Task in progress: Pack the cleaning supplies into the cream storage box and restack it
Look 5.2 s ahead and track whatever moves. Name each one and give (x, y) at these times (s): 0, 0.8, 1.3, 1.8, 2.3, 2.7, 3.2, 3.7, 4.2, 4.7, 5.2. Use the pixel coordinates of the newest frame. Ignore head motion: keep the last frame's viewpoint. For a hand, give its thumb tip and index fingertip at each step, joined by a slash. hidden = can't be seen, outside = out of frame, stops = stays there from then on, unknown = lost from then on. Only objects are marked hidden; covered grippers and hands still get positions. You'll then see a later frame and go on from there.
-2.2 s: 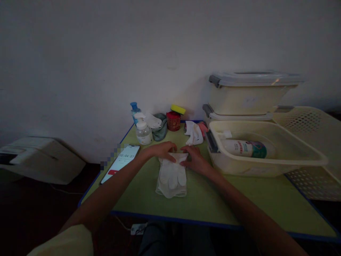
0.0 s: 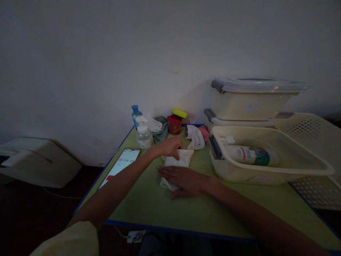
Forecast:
white disposable gloves: (176, 166) (177, 169) (178, 175) (180, 180) (177, 179) (175, 178) (174, 179) (174, 179) (174, 180) stops
left hand: (179, 159)/(178, 154) (176, 159)/(175, 158) (178, 163)/(177, 163) (176, 174)/(178, 175) (176, 178)/(176, 179) (163, 180)/(168, 179) (164, 183)/(164, 185) (165, 187)/(165, 190) (163, 191)/(164, 192) (161, 192)/(164, 191) (156, 197)/(164, 193)
right hand: (170, 201)/(158, 174) (170, 200)/(159, 175) (177, 223)/(168, 187) (191, 198)/(186, 197) (189, 183)/(186, 186) (187, 187)/(184, 188) (185, 189)/(185, 191) (185, 189)/(185, 192) (184, 193)/(185, 194) (192, 198)/(188, 196) (174, 180)/(173, 177)

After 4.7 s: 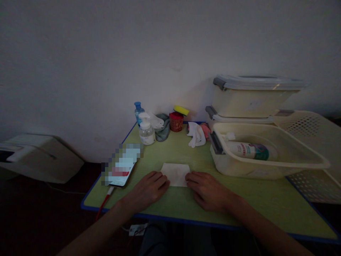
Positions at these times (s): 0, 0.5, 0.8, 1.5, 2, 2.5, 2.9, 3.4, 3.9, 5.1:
left hand: (164, 185)/(167, 184) (160, 190)/(167, 186) (166, 176)/(172, 171) (173, 178)/(174, 163) stops
right hand: (194, 191)/(190, 190) (177, 175)/(175, 172) (176, 176)/(176, 176) (179, 176)/(173, 164) (177, 180)/(174, 164) (177, 180)/(174, 164) (178, 181)/(178, 164) (180, 182)/(180, 164) (185, 182)/(180, 163) (187, 184)/(180, 157)

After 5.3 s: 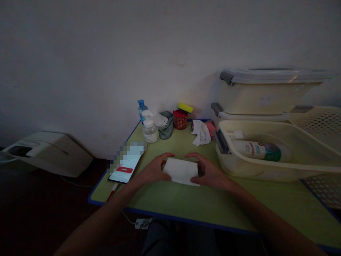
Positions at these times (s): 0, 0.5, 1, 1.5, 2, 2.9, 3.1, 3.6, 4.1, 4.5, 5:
left hand: (171, 180)/(174, 157) (173, 162)/(177, 168) (169, 170)/(177, 171) (180, 175)/(183, 172) (176, 174)/(184, 168) (177, 176)/(182, 161) (176, 176)/(179, 159) (178, 161)/(181, 161) (179, 159)/(181, 161) (177, 161)/(180, 162) (174, 160)/(177, 159)
right hand: (191, 180)/(185, 157) (195, 169)/(192, 173) (197, 171)/(190, 172) (189, 172)/(185, 167) (189, 172)/(185, 166) (190, 171)/(185, 158) (189, 170)/(185, 158) (189, 162)/(189, 163) (190, 161)/(189, 162) (191, 163)/(188, 165) (190, 164)/(188, 165)

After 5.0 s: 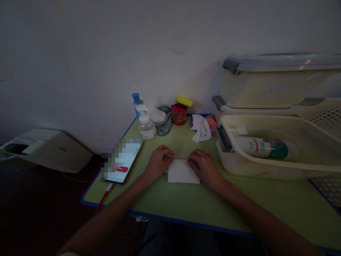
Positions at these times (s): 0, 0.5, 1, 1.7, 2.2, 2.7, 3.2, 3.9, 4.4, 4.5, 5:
left hand: (172, 158)/(175, 157) (192, 176)/(187, 158) (191, 178)/(188, 160) (190, 178)/(190, 159) (186, 171)/(186, 159) (173, 161)/(170, 158) (177, 157)/(174, 154) (192, 154)/(193, 143) (194, 168)/(195, 154) (195, 171)/(196, 155) (195, 175)/(197, 159)
right hand: (189, 161)/(187, 163) (190, 161)/(187, 161) (186, 165)/(177, 158) (179, 175)/(178, 156) (185, 159)/(181, 158) (187, 160)/(185, 159) (190, 160)/(190, 158) (193, 170)/(198, 169) (199, 162)/(203, 164) stops

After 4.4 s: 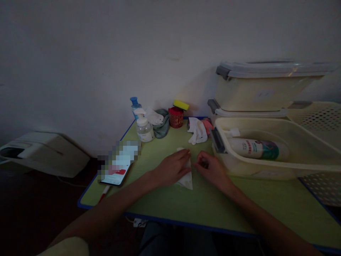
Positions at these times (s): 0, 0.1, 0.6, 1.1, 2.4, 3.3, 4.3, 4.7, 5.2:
left hand: (190, 169)/(191, 156) (191, 172)/(192, 157) (191, 176)/(193, 160) (191, 177)/(194, 159) (191, 176)/(192, 156) (182, 149)/(181, 150) (183, 147)/(183, 147) (183, 148)/(183, 147) (184, 147)/(182, 143)
right hand: (195, 163)/(198, 165) (195, 163)/(199, 164) (194, 164)/(198, 166) (196, 164)/(196, 165) (192, 167)/(188, 169) (190, 171)/(185, 174) (188, 165)/(183, 164) (186, 166)/(181, 166) (189, 165)/(188, 161)

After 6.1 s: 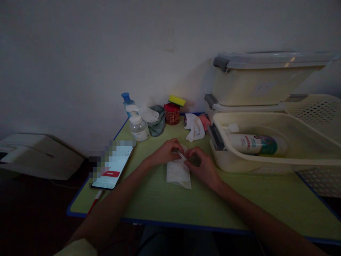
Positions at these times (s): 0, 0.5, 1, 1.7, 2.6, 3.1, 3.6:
left hand: (180, 156)/(184, 156) (177, 155)/(177, 153) (173, 155)/(172, 153) (173, 157)/(172, 153) (172, 155)/(171, 151) stops
right hand: (187, 160)/(188, 157) (190, 153)/(190, 148) (187, 149)/(184, 141) (194, 150)/(189, 147) (185, 152)/(182, 148) (184, 152)/(182, 153) (184, 156)/(180, 157)

